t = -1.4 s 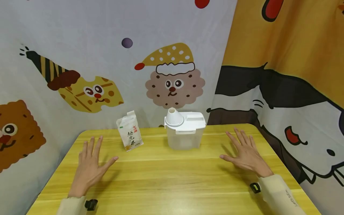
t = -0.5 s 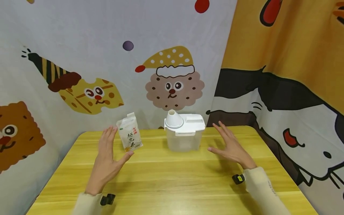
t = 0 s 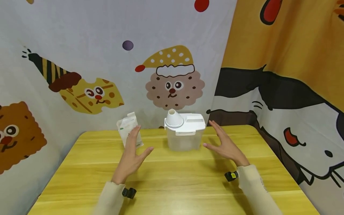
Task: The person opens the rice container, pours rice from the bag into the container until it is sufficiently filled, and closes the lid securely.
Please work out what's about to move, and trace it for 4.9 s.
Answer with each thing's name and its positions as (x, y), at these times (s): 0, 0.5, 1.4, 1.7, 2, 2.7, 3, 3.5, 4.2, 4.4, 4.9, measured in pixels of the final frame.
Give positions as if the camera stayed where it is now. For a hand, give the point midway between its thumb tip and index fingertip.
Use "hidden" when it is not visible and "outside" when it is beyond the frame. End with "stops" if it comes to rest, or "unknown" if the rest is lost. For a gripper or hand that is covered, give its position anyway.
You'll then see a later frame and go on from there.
translucent rice container with white lid: (185, 132) (185, 132) (185, 132) (184, 133) (183, 134) (181, 139) (180, 142) (181, 146) stops
left hand: (146, 138) (162, 133) (171, 132) (171, 133) (170, 134) (167, 140) (166, 143) (167, 148) (166, 149) (166, 147) (170, 147)
right hand: (208, 133) (203, 130) (202, 129) (201, 130) (201, 131) (199, 136) (199, 139) (200, 143) (200, 143) (200, 142) (188, 150)

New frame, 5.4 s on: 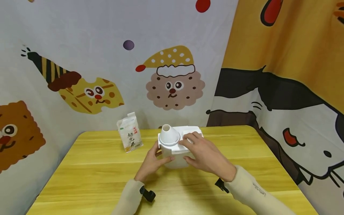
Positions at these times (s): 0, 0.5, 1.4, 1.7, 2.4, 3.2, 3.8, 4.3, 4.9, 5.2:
right hand: (182, 151) (183, 151) (181, 147) (181, 148) (176, 153) (177, 150) (181, 154) (185, 153) (187, 149) (191, 142)

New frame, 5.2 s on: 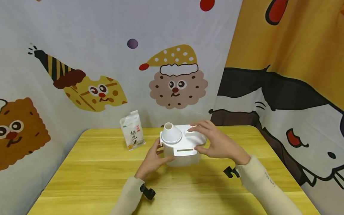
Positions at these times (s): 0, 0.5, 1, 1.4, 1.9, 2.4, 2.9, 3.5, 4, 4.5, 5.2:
right hand: (193, 141) (194, 139) (194, 141) (193, 143) (192, 144) (195, 144) (194, 145) (190, 147) (189, 149) (191, 150) (193, 150)

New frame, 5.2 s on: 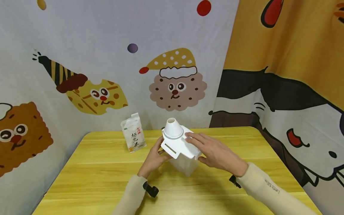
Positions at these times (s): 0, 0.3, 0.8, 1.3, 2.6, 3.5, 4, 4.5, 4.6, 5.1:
right hand: (193, 150) (194, 149) (194, 148) (198, 149) (191, 148) (188, 150) (190, 148) (189, 149) (188, 150) (185, 152)

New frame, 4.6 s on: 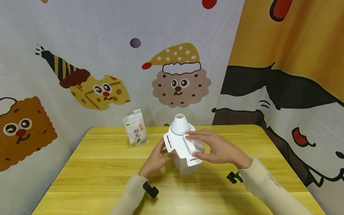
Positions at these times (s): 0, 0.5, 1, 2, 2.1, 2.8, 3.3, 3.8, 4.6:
left hand: (175, 144) (175, 144) (174, 149) (175, 151) (175, 151) (174, 151) (174, 151) (172, 150) (171, 147)
right hand: (191, 147) (187, 150) (189, 151) (189, 151) (188, 152) (188, 152) (188, 152) (184, 150) (185, 151)

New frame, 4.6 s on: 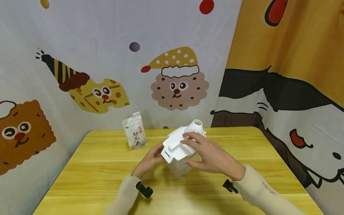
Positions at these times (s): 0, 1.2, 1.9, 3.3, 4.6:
right hand: (184, 153) (193, 152) (195, 152) (194, 154) (194, 149)

